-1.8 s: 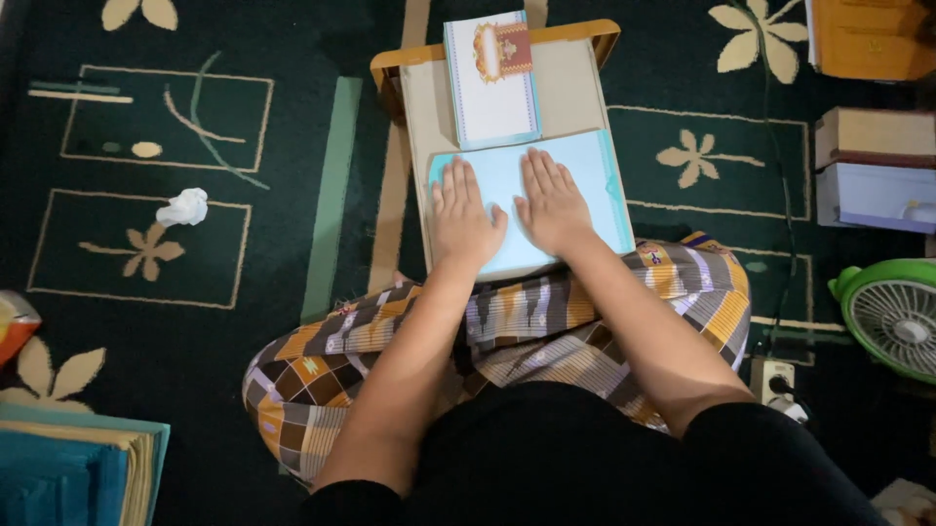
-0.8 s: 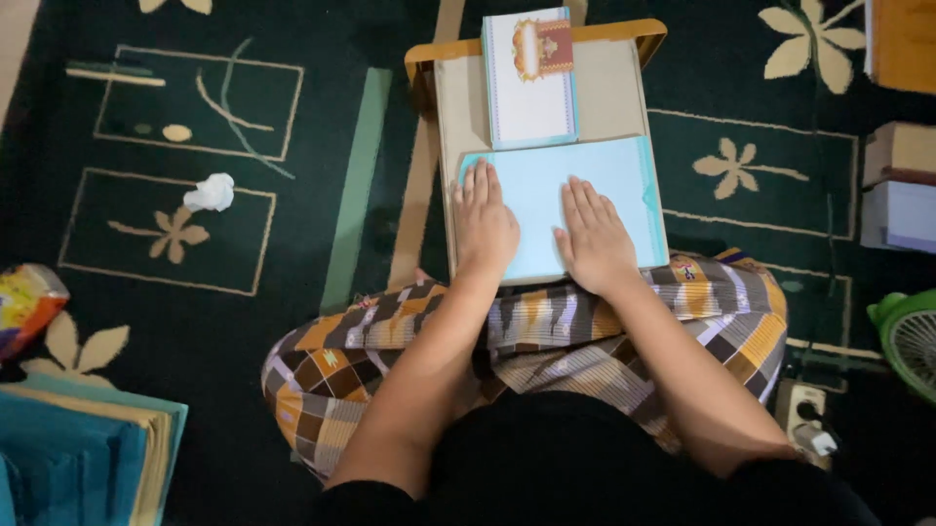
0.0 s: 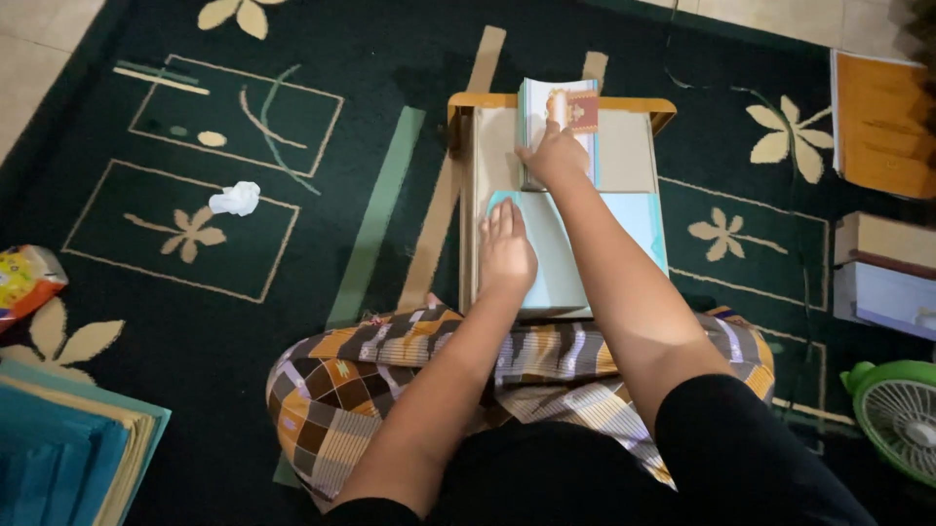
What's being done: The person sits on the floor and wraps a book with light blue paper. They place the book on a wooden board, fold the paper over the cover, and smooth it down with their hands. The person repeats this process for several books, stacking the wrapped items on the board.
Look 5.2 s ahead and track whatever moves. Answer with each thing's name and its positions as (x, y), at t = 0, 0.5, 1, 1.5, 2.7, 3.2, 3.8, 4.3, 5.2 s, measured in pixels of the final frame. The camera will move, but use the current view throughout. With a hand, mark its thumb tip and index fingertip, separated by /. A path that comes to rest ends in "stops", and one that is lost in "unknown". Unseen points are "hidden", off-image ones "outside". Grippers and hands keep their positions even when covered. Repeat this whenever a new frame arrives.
folding card with light blue inside: (560, 129) (621, 158) (639, 252) (629, 234) (582, 248) stops
left hand: (514, 238)/(515, 207) (529, 236)/(525, 221) (592, 268)/(594, 263) (580, 246)/(536, 218) (509, 254)/(486, 237) (507, 255)/(485, 236) (554, 246)/(535, 210) (553, 243)/(528, 205) (528, 238)/(506, 214)
right hand: (518, 151)/(553, 130) (641, 202)/(633, 184) (640, 281)/(669, 272) (656, 269)/(662, 272) (643, 263)/(664, 257) (598, 260)/(613, 227) (574, 254)/(580, 224) (569, 241)/(576, 212) (594, 278)/(637, 233)

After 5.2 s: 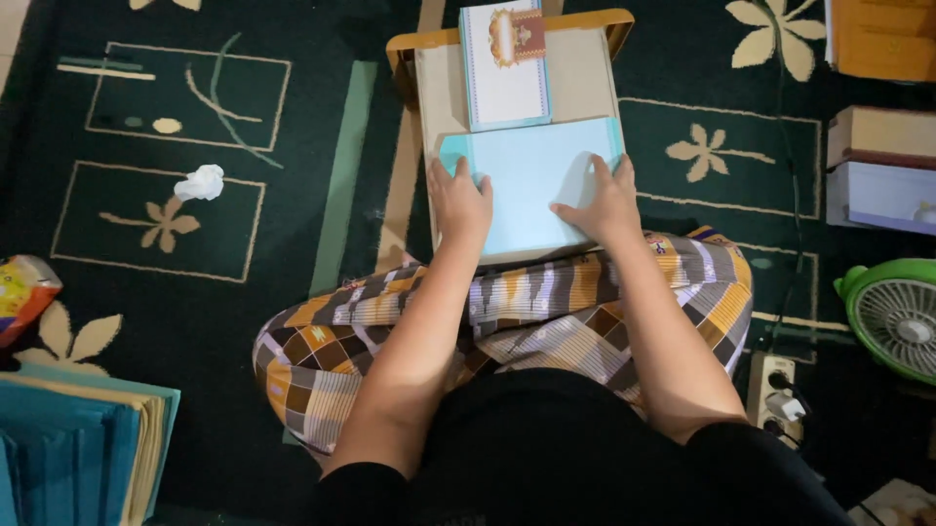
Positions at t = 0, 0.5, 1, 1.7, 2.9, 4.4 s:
folding card with light blue inside: (505, 64) (505, 64) (505, 64) (505, 64) (577, 104) (541, 187)
left hand: (487, 182)/(462, 160) (503, 180)/(493, 149) (515, 188)/(482, 146) (476, 184)/(468, 148) (510, 171)/(505, 144) (469, 197)/(456, 215)
right hand: (555, 214)/(597, 160) (551, 197)/(558, 164) (528, 194)/(534, 160) (517, 132)/(525, 138) (610, 141)/(605, 131) (611, 196)/(632, 186)

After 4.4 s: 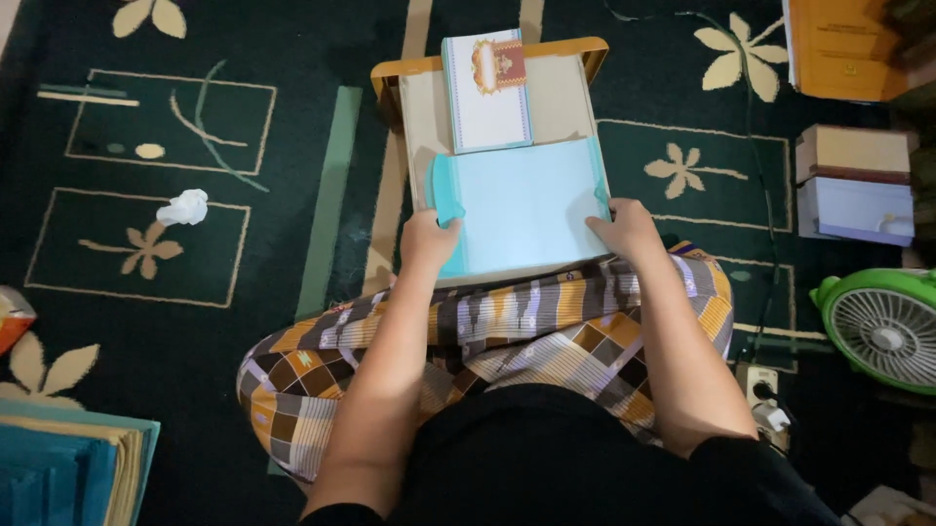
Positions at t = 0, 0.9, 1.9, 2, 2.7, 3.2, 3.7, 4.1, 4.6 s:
left hand: (453, 219)/(440, 237) (454, 221)/(438, 238) (484, 246)/(482, 206) (479, 255)/(486, 214) (462, 421)/(451, 436) (501, 232)/(500, 238) (479, 204)/(461, 169) stops
right hand: (592, 215)/(612, 205) (512, 208)/(508, 179) (509, 210)/(515, 173) (509, 213)/(516, 175) (507, 209)/(516, 171) (505, 210)/(514, 172) (497, 199)/(511, 166) (557, 203)/(586, 171) (560, 197)/(596, 169)

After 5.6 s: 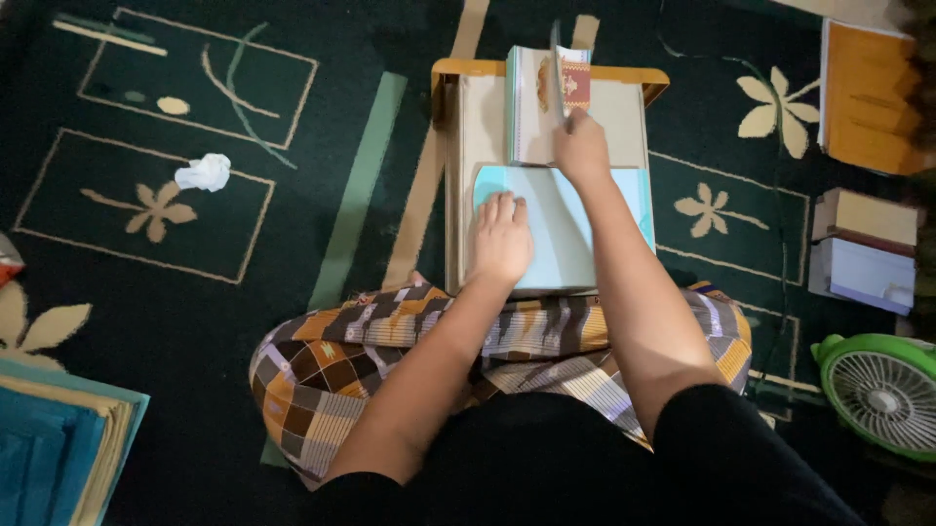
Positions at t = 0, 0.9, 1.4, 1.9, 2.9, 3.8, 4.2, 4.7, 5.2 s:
folding card with light blue inside: (560, 85) (633, 235) (592, 238) (573, 229) stops
left hand: (521, 223)/(521, 201) (575, 252)/(583, 248) (508, 235)/(497, 229) (501, 237)/(490, 249) (504, 233)/(489, 246) (545, 229)/(523, 186) (539, 224)/(510, 181) (514, 214)/(496, 189) (510, 215)/(482, 182)
right hand: (564, 128)/(566, 125) (615, 262)/(634, 233) (628, 268)/(638, 260) (635, 246)/(647, 241) (578, 234)/(579, 203) (569, 218)/(577, 185) (568, 228)/(571, 192) (589, 244)/(637, 203) (594, 247)/(648, 217)

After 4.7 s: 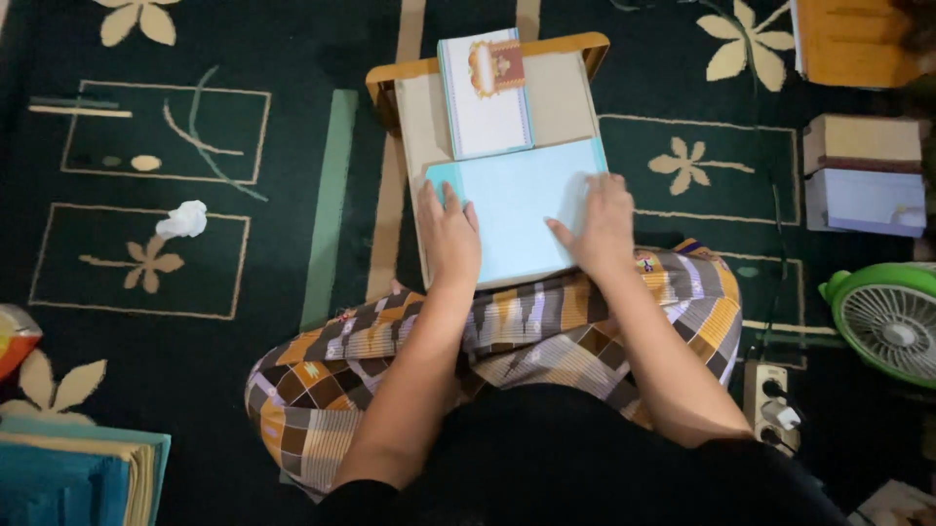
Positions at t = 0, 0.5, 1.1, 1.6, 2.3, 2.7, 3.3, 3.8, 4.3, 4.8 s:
stack of opened light blue cards: hidden (528, 209) (526, 220) (562, 213) (539, 210) (531, 216) (517, 219) stops
folding card with light blue inside: (486, 94) (486, 94) (486, 94) (486, 94) (486, 94) (486, 94) (486, 94) (486, 94) (483, 88) (496, 76)
left hand: (469, 205)/(446, 184) (467, 206)/(434, 179) (457, 217)/(425, 197) (460, 218)/(451, 197) (460, 210)/(422, 188) (456, 216)/(412, 183) (511, 221)/(496, 184) (480, 217)/(463, 185) (482, 213)/(468, 177) (478, 218)/(476, 194)
right hand: (551, 222)/(591, 172) (553, 225)/(606, 185) (592, 207)/(635, 173) (639, 202)/(722, 162) (608, 206)/(611, 189) (592, 204)/(605, 195) (544, 215)/(539, 184) (534, 218)/(527, 187) (445, 129)/(488, 98) (508, 95)/(509, 96)

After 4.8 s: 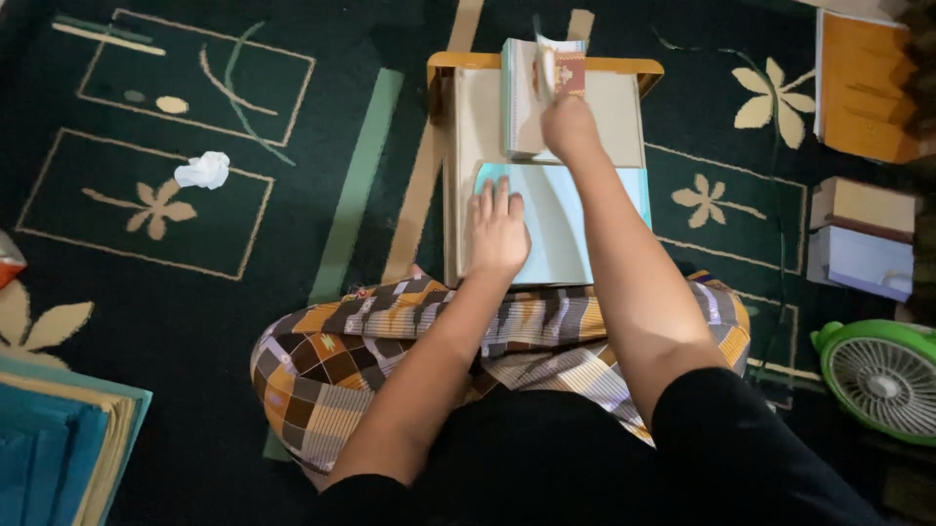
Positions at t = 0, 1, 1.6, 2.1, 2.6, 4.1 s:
folding card with light blue inside: (553, 85) (642, 211) (598, 208) (573, 218) (569, 220) (560, 223)
left hand: (513, 218)/(515, 195) (583, 227)/(588, 207) (511, 218)/(483, 230) (503, 234)/(490, 245) (500, 237)/(480, 229) (542, 211)/(522, 180)
right hand: (556, 106)/(555, 107) (570, 260)/(589, 233) (659, 215)/(665, 217) (634, 231)/(641, 230) (634, 235)/(648, 229) (568, 225)/(571, 195)

